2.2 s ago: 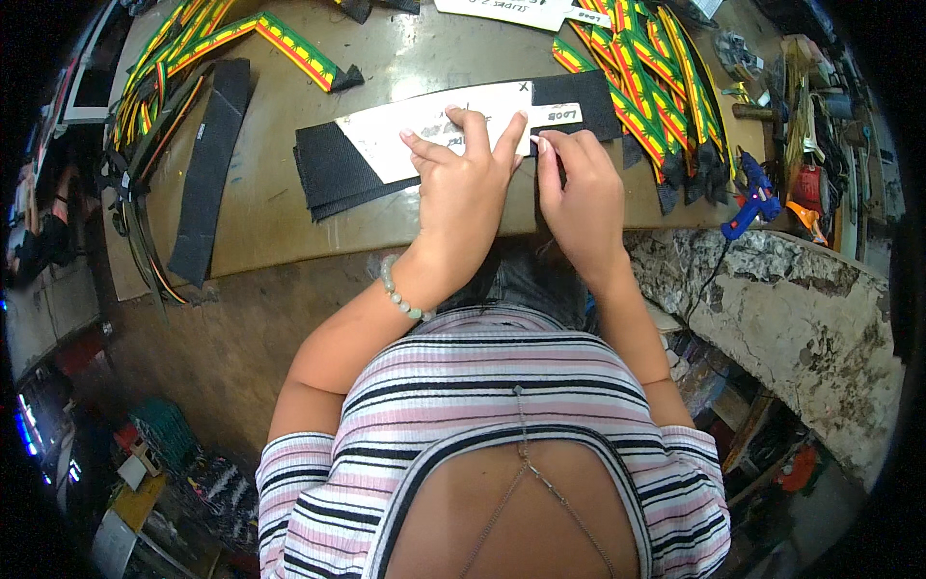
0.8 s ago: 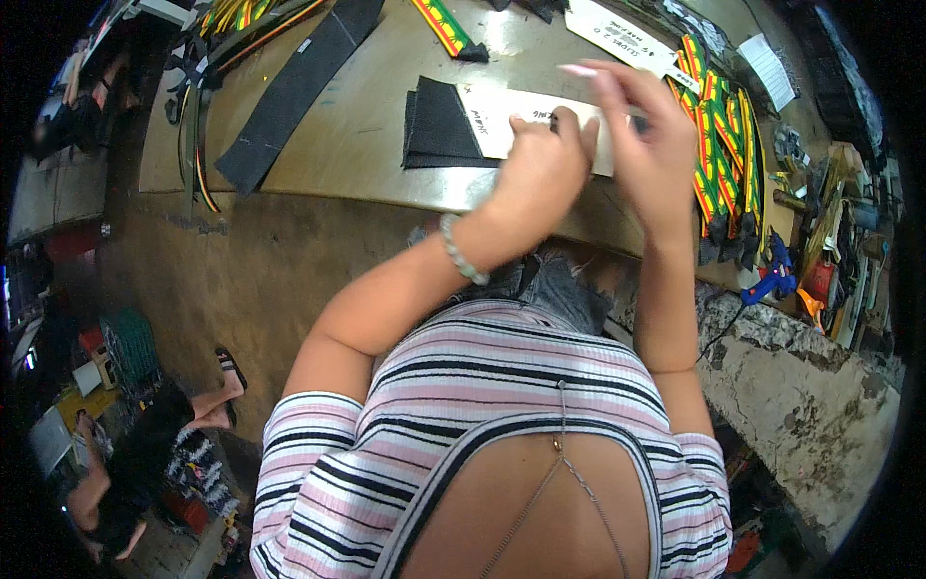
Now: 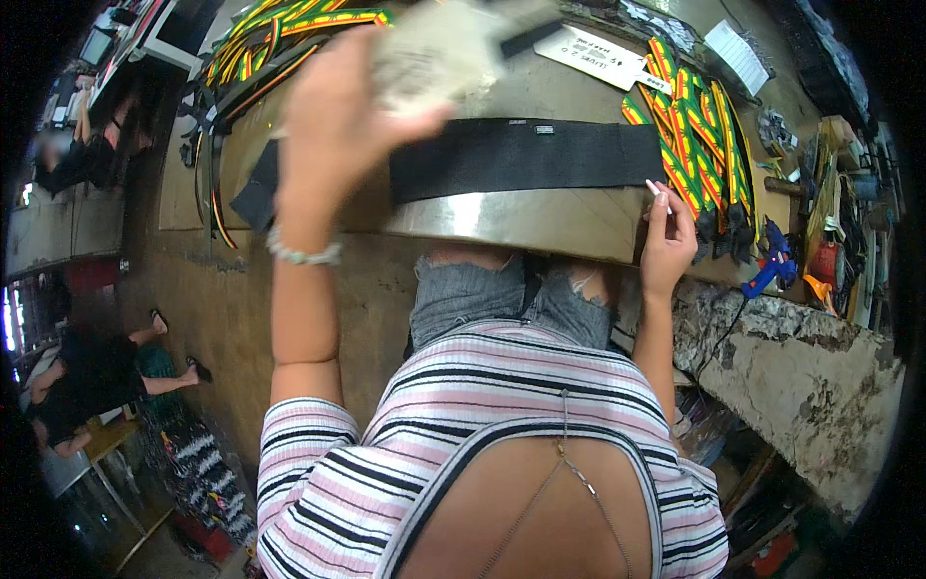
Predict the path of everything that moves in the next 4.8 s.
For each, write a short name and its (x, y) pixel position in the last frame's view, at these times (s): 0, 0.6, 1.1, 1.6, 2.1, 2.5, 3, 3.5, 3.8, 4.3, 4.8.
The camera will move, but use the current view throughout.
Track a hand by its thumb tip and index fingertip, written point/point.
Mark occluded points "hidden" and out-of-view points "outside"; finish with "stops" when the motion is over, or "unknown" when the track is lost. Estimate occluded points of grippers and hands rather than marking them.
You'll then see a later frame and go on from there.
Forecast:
white and yellow card template: (434, 58) (660, 100) (752, 187) (752, 187) (752, 187) hidden hidden hidden hidden hidden hidden
white and yellow card template: (593, 56) (593, 56) (584, 60) (540, 54) (526, 156) (505, 157) (496, 157) (494, 158) (510, 156) stops
white marking pencil: (655, 191) (717, 182) (765, 178) (604, 106) (580, 150) (564, 156) (560, 158) (561, 160) (598, 111) (599, 130) (569, 133)
black fabric strip: (398, 94) (296, 134) stops
left hand: (439, 107)/(385, 39) (648, 170)/(632, 98) (578, 80)/(584, 72) (551, 81)/(515, 87) (463, 215)/(464, 188) (476, 200)/(471, 168) (453, 204)/(467, 181) (451, 200)/(458, 184) (503, 183)/(493, 167) (524, 185)/(559, 151) (535, 187)/(556, 148)
right hand: (659, 197)/(654, 186) (563, 196)/(606, 136) (739, 159)/(761, 171) (531, 153)/(582, 91) (570, 196)/(564, 128) (557, 191)/(547, 119) (545, 191)/(537, 120) (546, 194)/(562, 159) (607, 113)/(593, 110) (598, 128)/(603, 126) (577, 137)/(577, 127)

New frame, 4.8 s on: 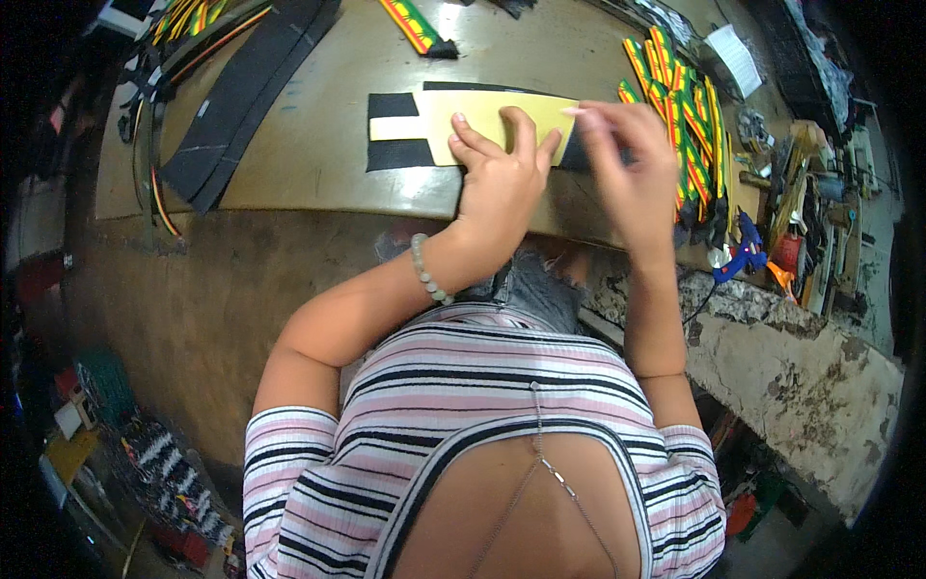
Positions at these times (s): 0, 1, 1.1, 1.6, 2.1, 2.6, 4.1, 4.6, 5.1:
white and yellow card template: (489, 127) (487, 130) (486, 131) (491, 126) (487, 129) (471, 116) (526, 133) (533, 134) (536, 133)
white marking pencil: (576, 111) (423, 93) (421, 93) (555, 20) (634, 119) (640, 130) (586, 185) (582, 192) (579, 200)
black fabric strip: (499, 133) (499, 133) (499, 133) (499, 133) (498, 130) (444, 108) (248, 86) stops
black fabric strip: hidden hidden hidden hidden hidden (500, 125) (524, 138) stops
left hand: (519, 162)/(544, 122) (532, 176)/(524, 134) (538, 174)/(534, 132) (517, 160)/(514, 96) (505, 166)/(509, 92) (483, 151)/(485, 77) (469, 169)/(476, 152) (467, 171)/(481, 153) (472, 176)/(484, 156)
right hand: (586, 117)/(584, 106) (429, 89)/(432, 84) (425, 93)/(428, 86) (563, 23)/(556, 16) (643, 123)/(635, 112) (644, 126)/(633, 118) (585, 190)/(590, 179) (585, 191)/(583, 168) (580, 195)/(585, 179)

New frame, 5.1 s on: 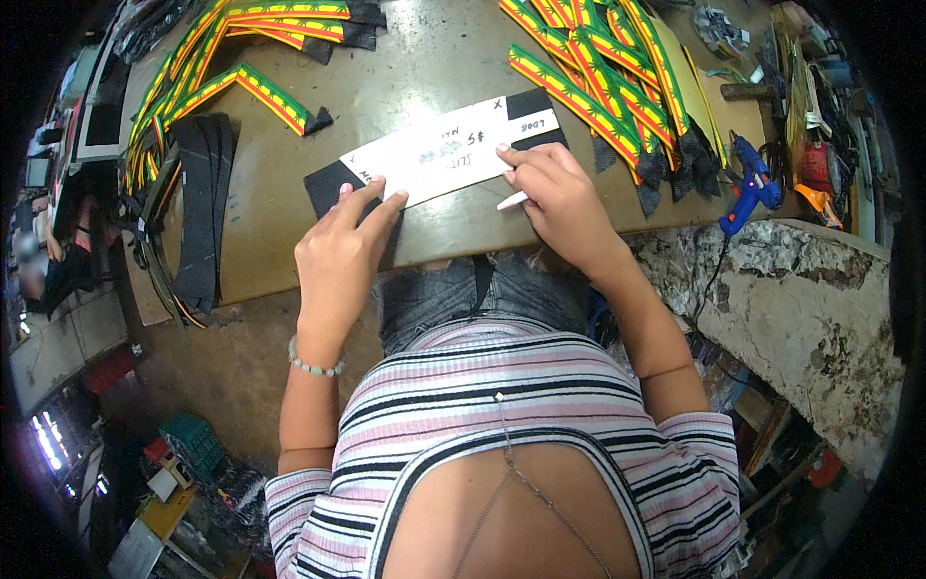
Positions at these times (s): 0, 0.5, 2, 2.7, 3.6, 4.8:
white and yellow card template: (699, 96) (699, 96) (699, 96) (699, 96) (699, 96) (718, 37)
white and yellow card template: (437, 152) (436, 153) (468, 143) (451, 147) (318, 120) (717, 32)
white marking pencil: (512, 200) (561, 124) (350, 150) (549, 70) (461, 161) (733, 25)
black fabric strip: (434, 156) (434, 156) (434, 156) (435, 157) (197, 205) (197, 205)
left hand: (390, 220)/(394, 197) (471, 179)/(501, 137) (506, 188)/(504, 144) (487, 177)/(464, 105) (297, 126)/(288, 111) (441, 200)/(442, 185)
right hand: (513, 193)/(509, 176) (543, 123)/(536, 138) (352, 150)/(355, 138) (553, 71)/(552, 68) (424, 206)/(462, 168) (730, 57)/(745, 47)

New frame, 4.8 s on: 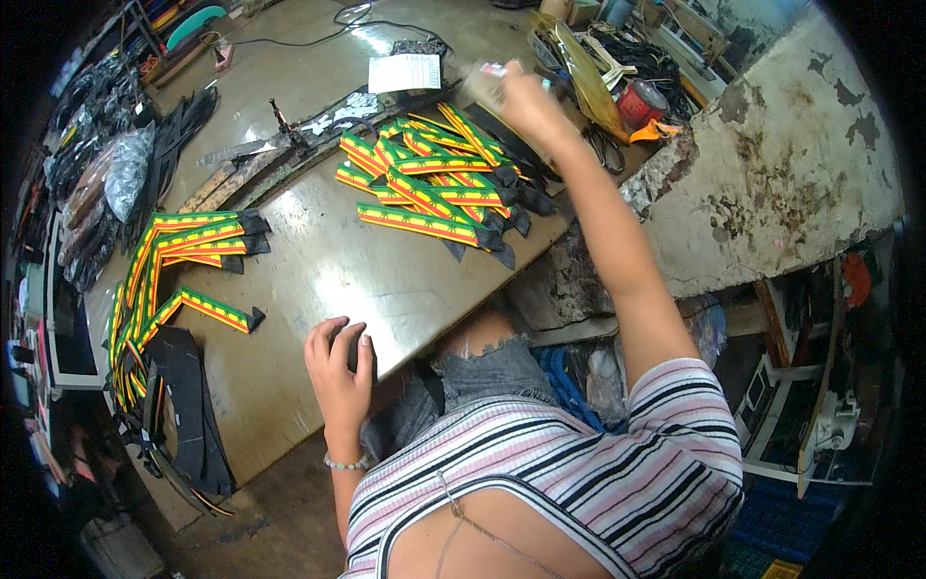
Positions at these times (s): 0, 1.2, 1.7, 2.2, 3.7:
white and yellow card template: (489, 90) (566, 48) hidden hidden hidden
white and yellow card template: (486, 87) (564, 45) hidden hidden hidden
white marking pencil: (493, 69) hidden hidden (600, 48) hidden
black fabric strip: (188, 408) (188, 408) (188, 408) (188, 408) (215, 381)
left hand: (362, 341)/(358, 329) (366, 345)/(363, 334) (361, 346)/(361, 338) (358, 350)/(358, 340) (240, 404)/(192, 383)
right hand: (505, 98)/(511, 79) (545, 61)/(550, 54) (560, 59)/(567, 57) (607, 61)/(613, 48) (395, 297)/(400, 291)

